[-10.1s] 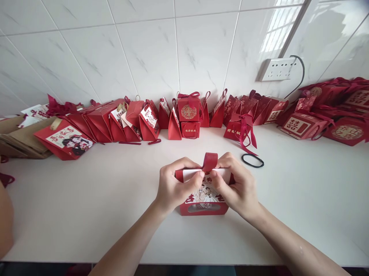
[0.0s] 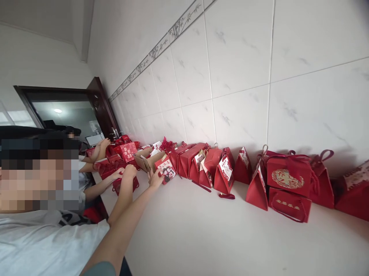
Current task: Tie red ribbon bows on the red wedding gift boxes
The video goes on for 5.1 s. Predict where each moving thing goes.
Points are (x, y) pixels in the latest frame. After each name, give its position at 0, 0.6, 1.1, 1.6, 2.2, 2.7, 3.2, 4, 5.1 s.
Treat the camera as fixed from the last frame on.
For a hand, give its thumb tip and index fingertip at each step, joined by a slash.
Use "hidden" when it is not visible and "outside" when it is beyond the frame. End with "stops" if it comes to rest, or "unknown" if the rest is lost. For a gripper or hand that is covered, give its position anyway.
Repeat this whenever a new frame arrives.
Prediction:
red couple-print gift box with gold loop: (166, 170) (200, 206) outside outside outside outside outside outside outside
left hand: (164, 171)/(161, 169) (189, 202)/(189, 204) outside outside/(253, 268) outside/(253, 269) outside/(251, 248) outside outside outside

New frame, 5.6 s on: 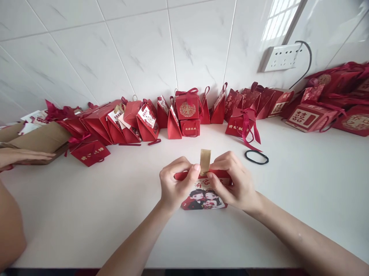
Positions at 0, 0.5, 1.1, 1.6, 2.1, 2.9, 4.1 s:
left hand: (197, 164)/(194, 181) (203, 165)/(198, 177) (203, 165)/(196, 180) (204, 166)/(198, 179) (204, 165)/(197, 178) (202, 172)/(202, 174) (202, 170)/(202, 175)

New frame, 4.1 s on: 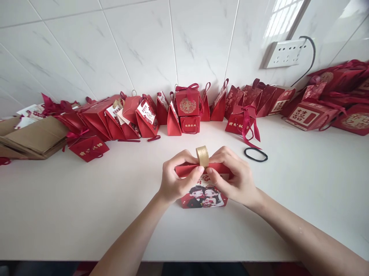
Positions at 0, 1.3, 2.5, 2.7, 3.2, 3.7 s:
red couple-print gift box with gold loop: (203, 189) (206, 190) (205, 188) (205, 186) (221, 157) (212, 154)
left hand: (201, 166)/(201, 171) (207, 167)/(199, 174) (203, 166)/(201, 169) (202, 163)/(199, 165) (212, 172)/(203, 145) (210, 171)/(193, 147)
right hand: (208, 169)/(206, 169) (205, 163)/(207, 167) (211, 165)/(208, 165) (212, 166)/(209, 153) unknown

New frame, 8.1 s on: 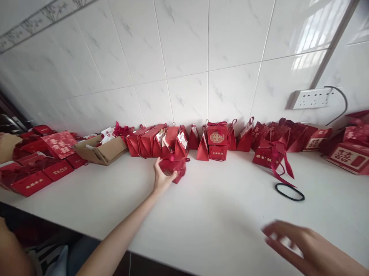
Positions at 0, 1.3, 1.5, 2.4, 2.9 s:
red hexagonal gift box with ribbon bow: (173, 167) (237, 191) (238, 187) (242, 194) (235, 202)
left hand: (175, 170)/(159, 157) (235, 191)/(228, 203) (226, 183)/(222, 194) (254, 224)/(249, 236) (221, 177)/(220, 175)
right hand: (258, 231)/(253, 229) (249, 184)/(249, 185) (250, 182)/(256, 193) (249, 181)/(248, 183) (242, 191)/(239, 196)

